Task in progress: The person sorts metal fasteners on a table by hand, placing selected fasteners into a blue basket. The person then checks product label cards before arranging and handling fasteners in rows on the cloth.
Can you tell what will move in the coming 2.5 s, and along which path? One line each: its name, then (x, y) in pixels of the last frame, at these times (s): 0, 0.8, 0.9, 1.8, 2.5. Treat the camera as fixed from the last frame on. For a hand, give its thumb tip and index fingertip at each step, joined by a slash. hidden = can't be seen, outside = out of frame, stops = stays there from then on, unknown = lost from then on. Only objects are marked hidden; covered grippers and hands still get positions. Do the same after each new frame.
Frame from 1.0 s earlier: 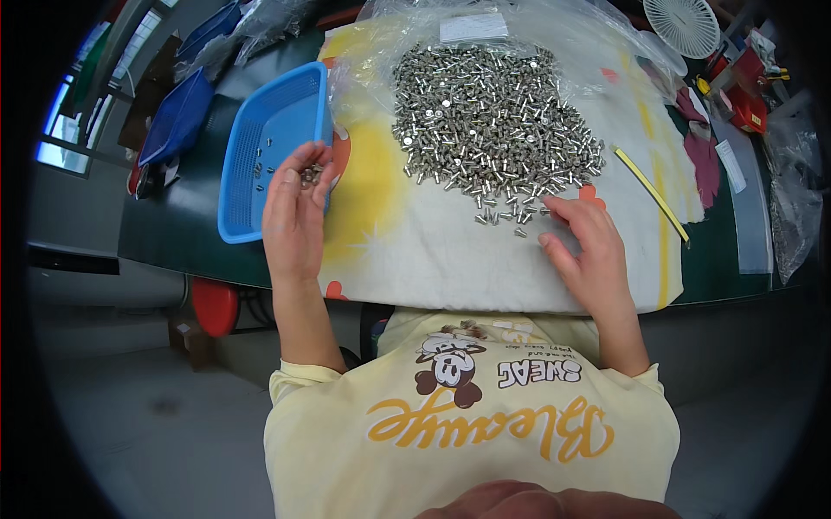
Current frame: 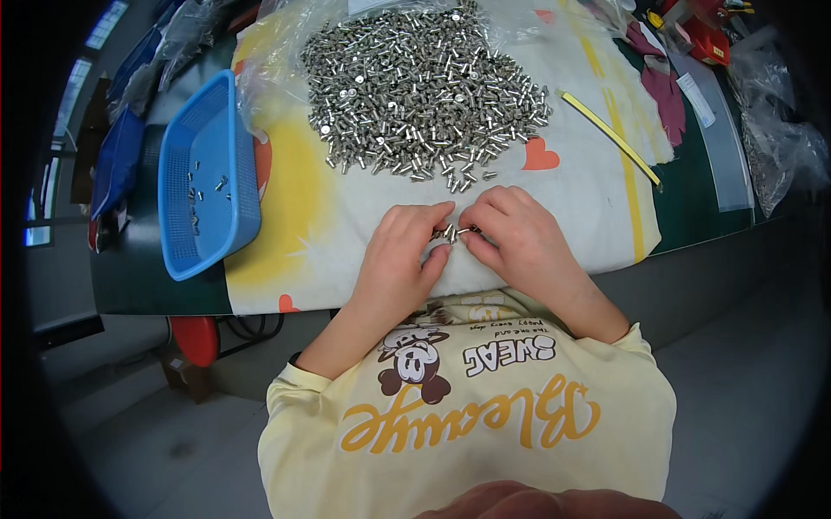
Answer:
right hand: (475, 239)/(474, 224) (477, 250)/(471, 231) (478, 253)/(470, 234) stops

